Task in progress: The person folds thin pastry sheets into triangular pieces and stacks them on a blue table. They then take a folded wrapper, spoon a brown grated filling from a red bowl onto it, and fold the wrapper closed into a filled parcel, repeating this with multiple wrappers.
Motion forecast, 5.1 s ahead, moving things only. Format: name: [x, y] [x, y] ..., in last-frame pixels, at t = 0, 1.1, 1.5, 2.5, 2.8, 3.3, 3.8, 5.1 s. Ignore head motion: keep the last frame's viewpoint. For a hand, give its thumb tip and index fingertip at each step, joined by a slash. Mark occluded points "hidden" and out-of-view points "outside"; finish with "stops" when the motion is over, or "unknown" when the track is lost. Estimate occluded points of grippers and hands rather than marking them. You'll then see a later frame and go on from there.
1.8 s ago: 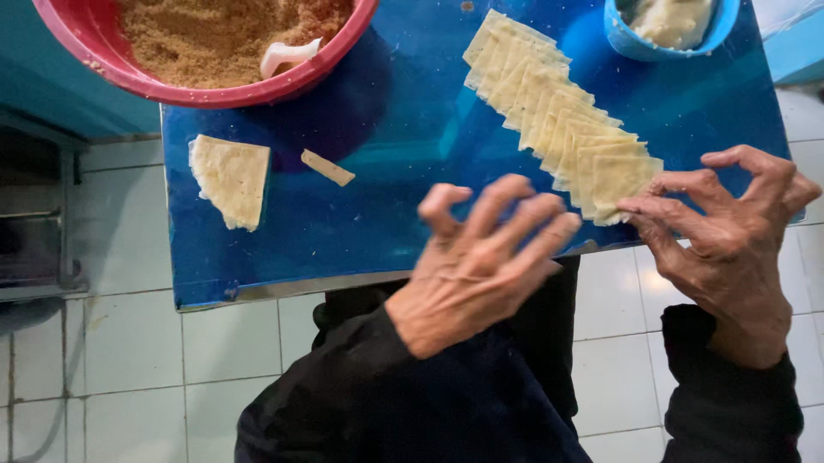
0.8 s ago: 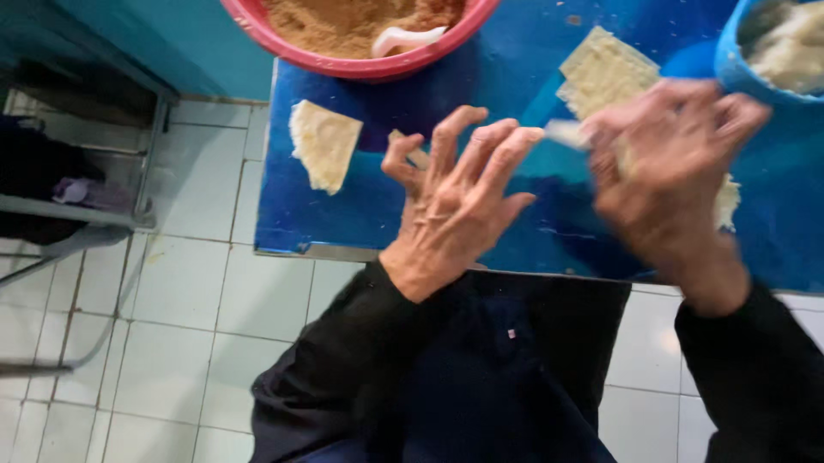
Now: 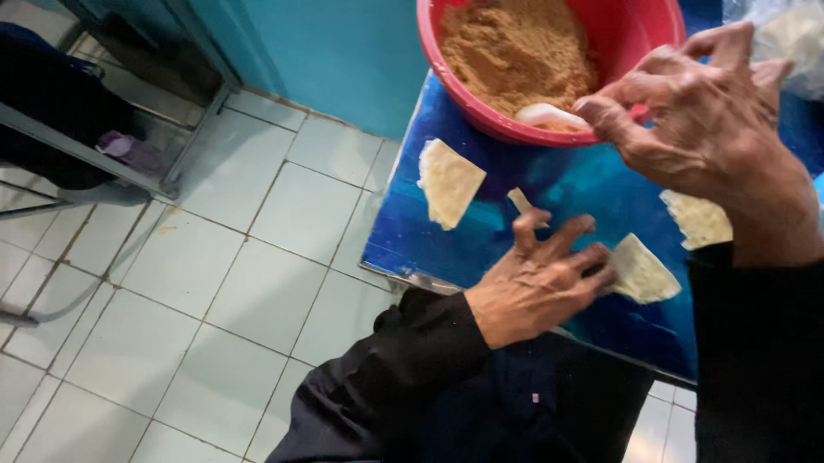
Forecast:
white plastic spoon: [556, 116] [581, 71] [709, 208] [670, 284] [665, 286] [720, 254] [562, 129] [562, 129]
thin pastry wrapper: [640, 271] [640, 271] [640, 271] [640, 271] [640, 271] [640, 271] [640, 271] [622, 275]
left hand: [586, 286]/[605, 278] [589, 287]/[611, 274] [595, 290]/[598, 274] [588, 293]/[583, 273] [587, 292]/[581, 274] [592, 295]/[578, 272] [586, 293]/[577, 275] [561, 271]/[580, 268]
right hand: [610, 123]/[623, 109] [653, 55]/[629, 57] [773, 214]/[745, 201] [729, 307]/[721, 302] [716, 311]/[704, 303] [771, 285]/[776, 271] [629, 159]/[628, 143] [652, 288]/[664, 291]

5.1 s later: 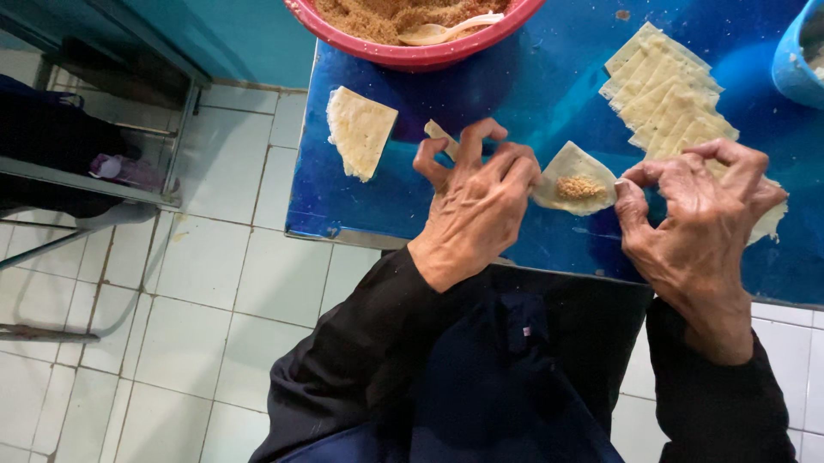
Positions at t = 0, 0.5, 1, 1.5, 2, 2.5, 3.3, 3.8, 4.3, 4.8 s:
thin pastry wrapper: [575, 183] [566, 183] [570, 183] [566, 183] [567, 184] [571, 181] [574, 165] stops
left hand: [512, 193]/[529, 185] [503, 203]/[555, 154] [535, 199]/[539, 172] [528, 203]/[548, 162] [533, 200]/[536, 171] [551, 196]/[556, 186] [563, 187]/[562, 175] [565, 185]/[566, 173] [564, 179]/[567, 163] [565, 182]/[565, 164]
right hand: [623, 190]/[636, 191] [600, 209]/[596, 189] [589, 206]/[599, 193] [595, 208]/[598, 196] [586, 211]/[601, 198] [583, 214]/[593, 194] [605, 184]/[596, 169] [598, 178]/[595, 164] [589, 196]/[600, 170] [590, 182]/[594, 158]

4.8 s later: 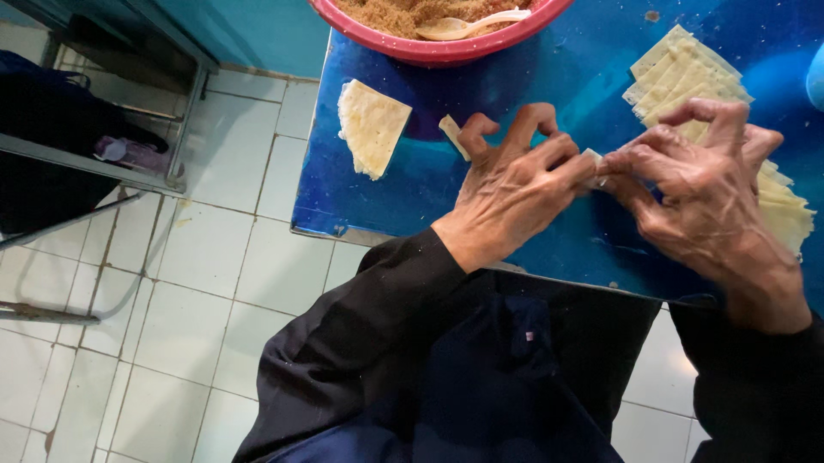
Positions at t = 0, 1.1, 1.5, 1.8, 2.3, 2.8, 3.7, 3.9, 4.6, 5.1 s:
thin pastry wrapper: [596, 168] [592, 158] [589, 126] [544, 120] [461, 109] stops
thin pastry wrapper: hidden hidden hidden hidden [758, 236] [747, 236] [623, 159] [575, 184] [561, 191] [561, 191]
left hand: [582, 188]/[583, 170] [560, 168]/[581, 150] [467, 157]/[474, 107] [455, 157]/[457, 86] [496, 180]/[488, 122] [671, 290]/[713, 253] [572, 191]/[599, 139] [541, 185]/[552, 182] [547, 227]/[536, 200] [546, 224]/[546, 199]
right hand: [606, 188]/[611, 164] [613, 184]/[614, 151] [607, 143]/[608, 110] [515, 115]/[527, 98] [762, 259]/[767, 234] [756, 277]/[768, 260] [648, 174]/[657, 161] [587, 222]/[590, 202] [534, 8]/outside [528, 13]/outside

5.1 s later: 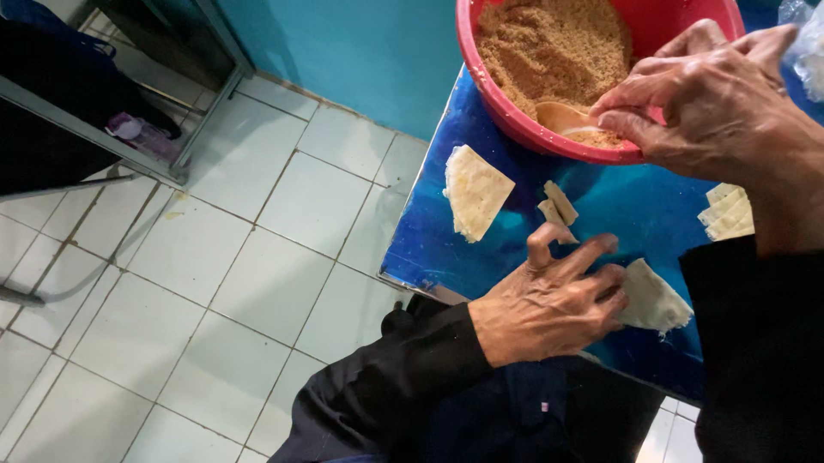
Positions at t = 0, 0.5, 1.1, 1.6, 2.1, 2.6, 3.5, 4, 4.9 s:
white plastic spoon: [575, 123] [612, 126] [706, 133] [686, 301] [675, 307] [679, 314] [617, 146] stops
thin pastry wrapper: [651, 298] [651, 298] [651, 298] [651, 298] [651, 298] [651, 298] [651, 298] [626, 298] [633, 296]
left hand: [608, 322]/[612, 299] [599, 304]/[605, 297] [603, 306]/[606, 288] [589, 316]/[589, 289] [585, 316]/[584, 289] [587, 313]/[588, 287] [574, 297]/[572, 299] [583, 305]/[580, 295] [605, 309]/[623, 300]
right hand: [614, 129]/[621, 114] [651, 111]/[645, 104] [773, 136]/[746, 133] [733, 325]/[721, 303] [721, 333]/[715, 314] [733, 351]/[723, 335] [673, 213]/[686, 186] [660, 313]/[682, 309] [640, 327]/[646, 313]

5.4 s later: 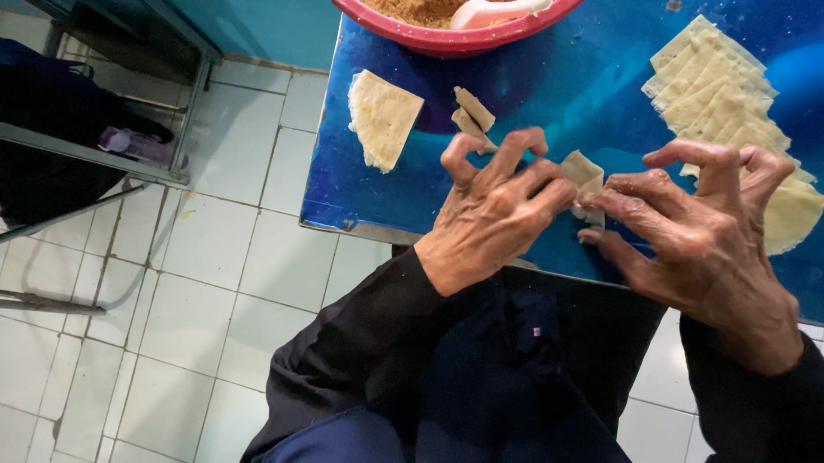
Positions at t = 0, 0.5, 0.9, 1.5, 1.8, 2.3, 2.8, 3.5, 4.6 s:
thin pastry wrapper: [583, 186] [580, 177] [581, 173] [580, 172] [579, 170] [581, 166] [588, 165] [586, 140] [482, 60]
left hand: [560, 202]/[560, 197] [562, 188]/[580, 164] [557, 192]/[565, 184] [569, 185]/[573, 175] [574, 190]/[571, 180] [573, 181]/[572, 171] [561, 171]/[573, 160] [478, 150]/[484, 125] [572, 239]/[597, 201]
right hand: [591, 240]/[598, 206] [606, 197]/[604, 175] [599, 216]/[600, 186] [600, 201]/[602, 174] [598, 196]/[602, 171] [593, 188]/[603, 175] [600, 181]/[609, 168] [607, 172]/[606, 119] [773, 280]/[797, 254]

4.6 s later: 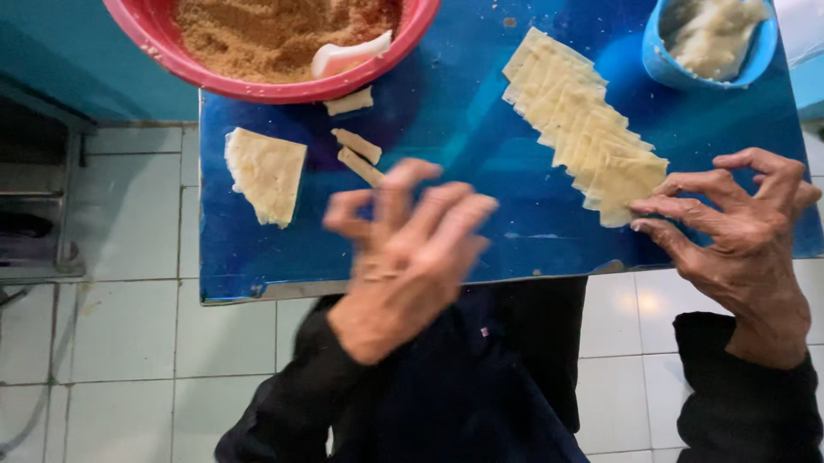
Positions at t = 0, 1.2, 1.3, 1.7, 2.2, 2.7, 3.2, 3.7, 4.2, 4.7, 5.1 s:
white plastic spoon: [350, 53] [350, 53] [350, 53] [350, 53] [350, 53] [350, 53] [350, 53] [335, 23] outside [488, 51] [540, 174]
thin pastry wrapper: [630, 189] [620, 192] [620, 192] [659, 163] [587, 84] [491, 178] [480, 186] stops
left hand: [472, 243]/[481, 206] [574, 250]/[582, 213] [575, 250]/[583, 213] [577, 250]/[584, 207] [538, 221]/[546, 148] [446, 204]/[457, 200] [459, 206]/[456, 185] [455, 205]/[466, 190] [448, 205]/[457, 192] [448, 211]/[460, 190] [446, 207]/[446, 188]
right hand: [644, 233]/[654, 208] [633, 227]/[641, 212] [628, 217]/[641, 206] [700, 151]/[699, 154] [614, 93]/[621, 92] [517, 219]/[512, 203] [442, 21]/outside outside outside [572, 20]/[561, 38] [608, 167]/[600, 160]

